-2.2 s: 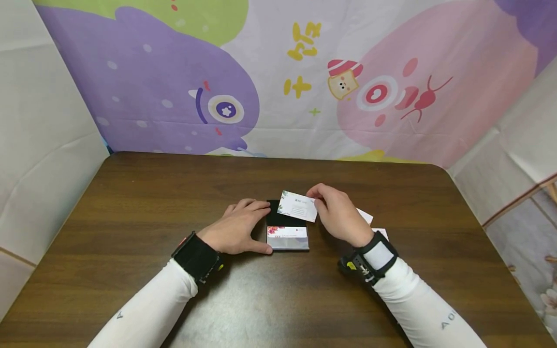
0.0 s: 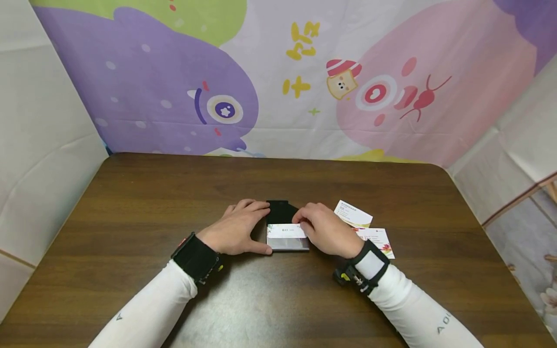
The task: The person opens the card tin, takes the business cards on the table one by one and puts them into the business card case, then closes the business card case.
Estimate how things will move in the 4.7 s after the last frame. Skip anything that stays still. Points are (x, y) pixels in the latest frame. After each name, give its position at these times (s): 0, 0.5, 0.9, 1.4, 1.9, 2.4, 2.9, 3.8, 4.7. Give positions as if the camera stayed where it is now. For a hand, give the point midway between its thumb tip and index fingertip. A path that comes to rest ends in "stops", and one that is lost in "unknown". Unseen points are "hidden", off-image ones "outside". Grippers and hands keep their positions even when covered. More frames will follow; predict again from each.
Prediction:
white business card with red flowers: (373, 239) (373, 239) (373, 239) (373, 239) (373, 239) (373, 239) (372, 242) (372, 241) (355, 221)
right hand: (293, 221) (292, 222) (300, 218) (315, 218) (338, 219) (356, 224) (371, 234) (375, 229) (363, 209)

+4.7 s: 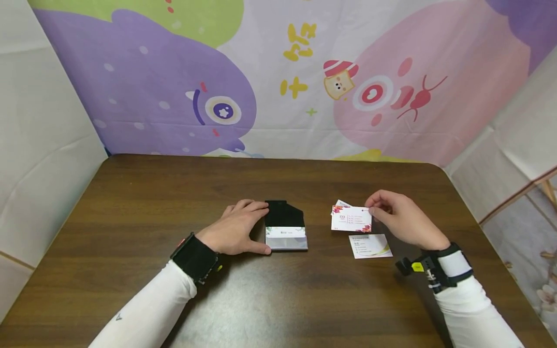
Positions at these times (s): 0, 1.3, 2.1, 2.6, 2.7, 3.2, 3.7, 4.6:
white business card with red flowers: (352, 219) (311, 208) (289, 216) (286, 222) (285, 223) (286, 228) (286, 231) (285, 233)
right hand: (360, 208) (323, 197) (301, 203) (297, 208) (296, 208) (295, 214) (296, 218) (294, 223)

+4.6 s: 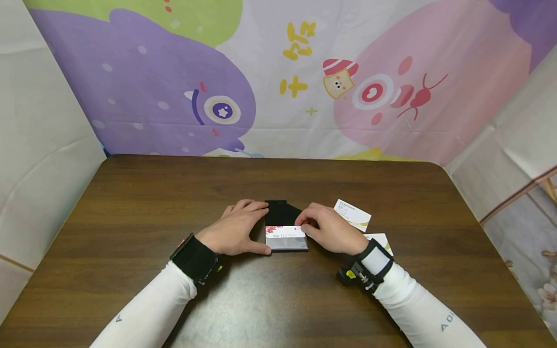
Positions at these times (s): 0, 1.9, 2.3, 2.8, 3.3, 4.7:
white business card with yellow swoosh: (352, 215) (352, 215) (352, 215) (353, 214) (352, 216) (324, 203)
right hand: (294, 223) (339, 212) (349, 212) (353, 216) (354, 214) (332, 195)

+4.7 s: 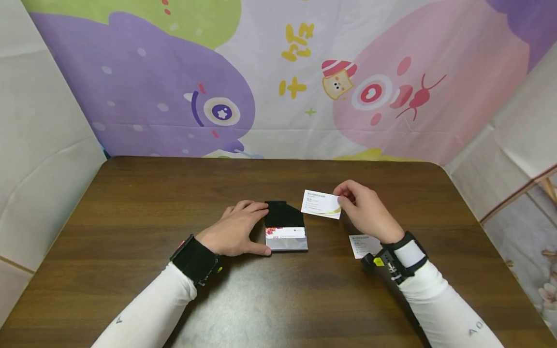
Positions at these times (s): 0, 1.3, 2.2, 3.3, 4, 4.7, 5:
white business card with yellow swoosh: (321, 204) (289, 215) (285, 226) (286, 233) stops
right hand: (331, 196) (298, 202) (294, 213) (294, 222) (296, 223) (309, 220) (318, 220)

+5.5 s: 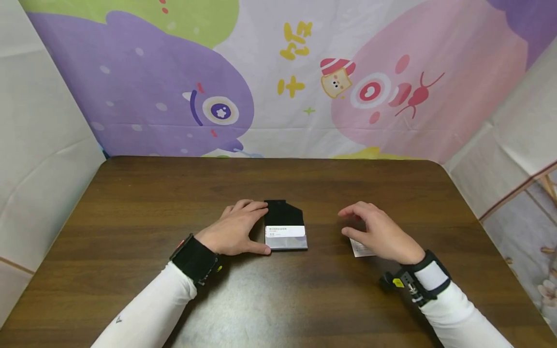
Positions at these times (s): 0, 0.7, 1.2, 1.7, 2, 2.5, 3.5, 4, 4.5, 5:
white business card with yellow swoosh: (361, 248) (361, 248) (372, 244) (368, 240) (364, 238) (356, 226) (326, 209) (307, 208) (292, 212) (286, 216)
right hand: (336, 221) (361, 233) (370, 239) (369, 233) (367, 226) (362, 216) (334, 201) (316, 198) (302, 200) (295, 205)

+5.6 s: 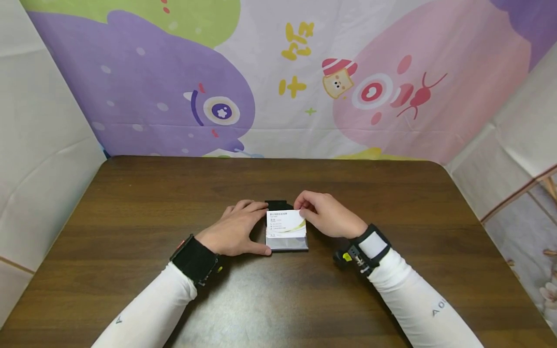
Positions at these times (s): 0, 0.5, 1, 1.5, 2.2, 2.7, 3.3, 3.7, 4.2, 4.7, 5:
white business card with yellow swoosh: (286, 222) (286, 227) (286, 230) stops
right hand: (294, 209) (294, 213) (294, 218) (293, 223) (293, 225) (297, 223) (304, 223) (304, 225) (301, 229) (301, 223) (301, 217)

